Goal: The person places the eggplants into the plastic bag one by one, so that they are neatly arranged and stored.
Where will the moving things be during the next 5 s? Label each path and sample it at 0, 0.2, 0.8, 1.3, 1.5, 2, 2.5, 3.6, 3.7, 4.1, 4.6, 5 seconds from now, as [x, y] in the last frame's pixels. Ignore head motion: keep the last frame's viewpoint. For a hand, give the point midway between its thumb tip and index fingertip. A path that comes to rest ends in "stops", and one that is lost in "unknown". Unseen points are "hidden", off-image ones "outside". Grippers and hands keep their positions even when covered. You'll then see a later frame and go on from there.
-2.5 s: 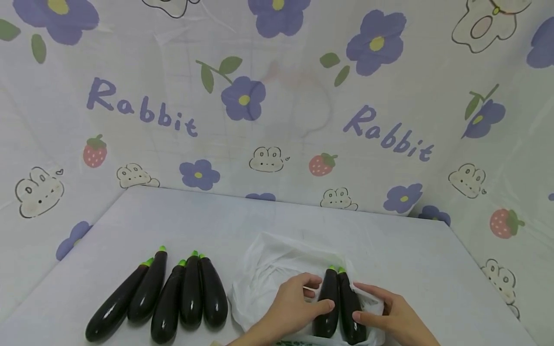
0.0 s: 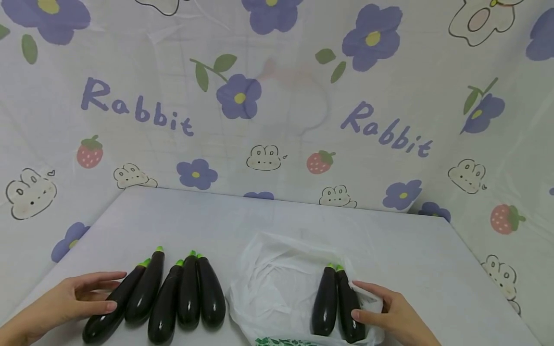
dark purple eggplant: [113, 305] [113, 305] [110, 304] [110, 300] [111, 300] [112, 299] [112, 297] [112, 293] [113, 292] [115, 291] [116, 288] [119, 286]
left hand: [140, 277] [140, 276] [137, 275] [137, 272] [136, 271] [137, 269] [137, 268] [136, 265] [136, 264] [138, 263] [138, 260] [140, 259]

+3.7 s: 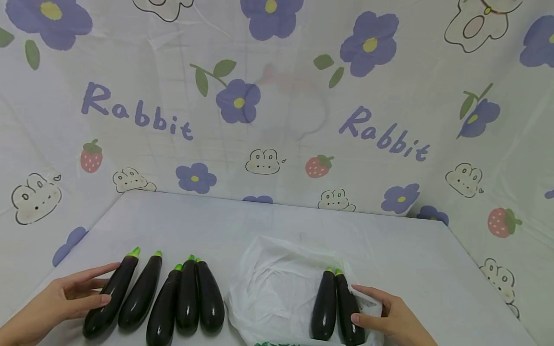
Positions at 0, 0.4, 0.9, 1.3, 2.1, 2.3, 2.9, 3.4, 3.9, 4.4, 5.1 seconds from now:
dark purple eggplant: [111, 296] [113, 295] [114, 292] [117, 291] [138, 276] [164, 278] [246, 286] [300, 292] [307, 303] stops
left hand: [134, 268] [136, 266] [136, 264] [138, 262] [155, 249] [178, 250] [258, 258] [307, 265] [315, 275] [311, 277] [310, 280]

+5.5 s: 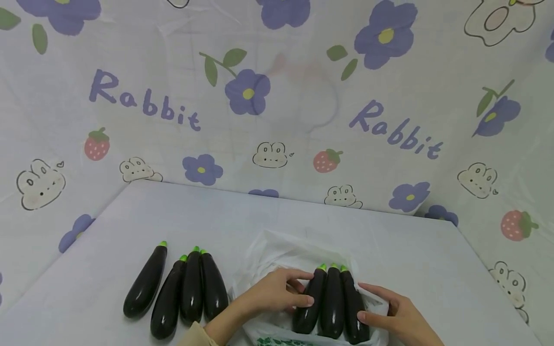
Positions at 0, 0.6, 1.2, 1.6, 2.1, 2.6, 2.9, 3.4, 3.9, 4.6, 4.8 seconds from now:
left hand: [316, 278] [315, 278] [316, 277] [316, 277] [316, 278] [315, 277] [314, 276] [299, 271] [190, 246] [160, 254] [160, 254]

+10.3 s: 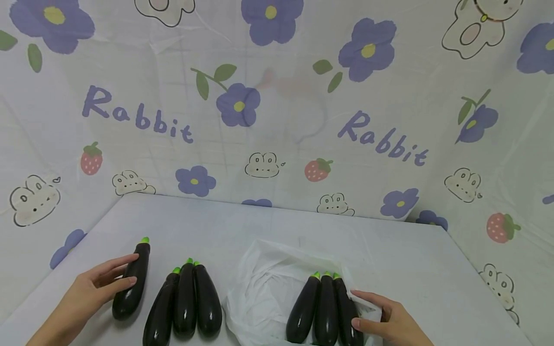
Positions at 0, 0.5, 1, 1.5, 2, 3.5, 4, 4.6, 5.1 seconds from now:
dark purple eggplant: [132, 282] [136, 280] [143, 281] [153, 283] [161, 286] [232, 299] [256, 297] [274, 298] [282, 299]
left hand: [155, 256] [157, 255] [163, 256] [170, 257] [176, 260] [246, 273] [269, 271] [286, 272] [296, 276]

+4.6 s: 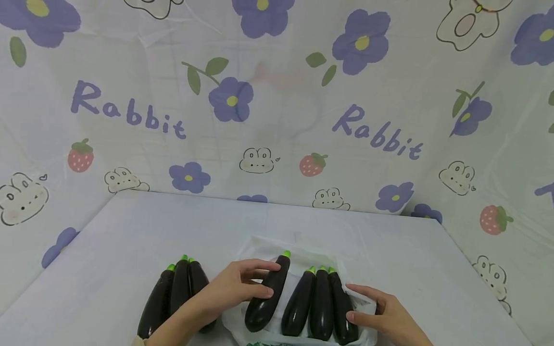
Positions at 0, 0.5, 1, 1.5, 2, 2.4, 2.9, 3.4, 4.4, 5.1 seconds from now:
dark purple eggplant: [268, 293] [277, 295] [277, 300] stops
left hand: [281, 267] [291, 271] [292, 278] stops

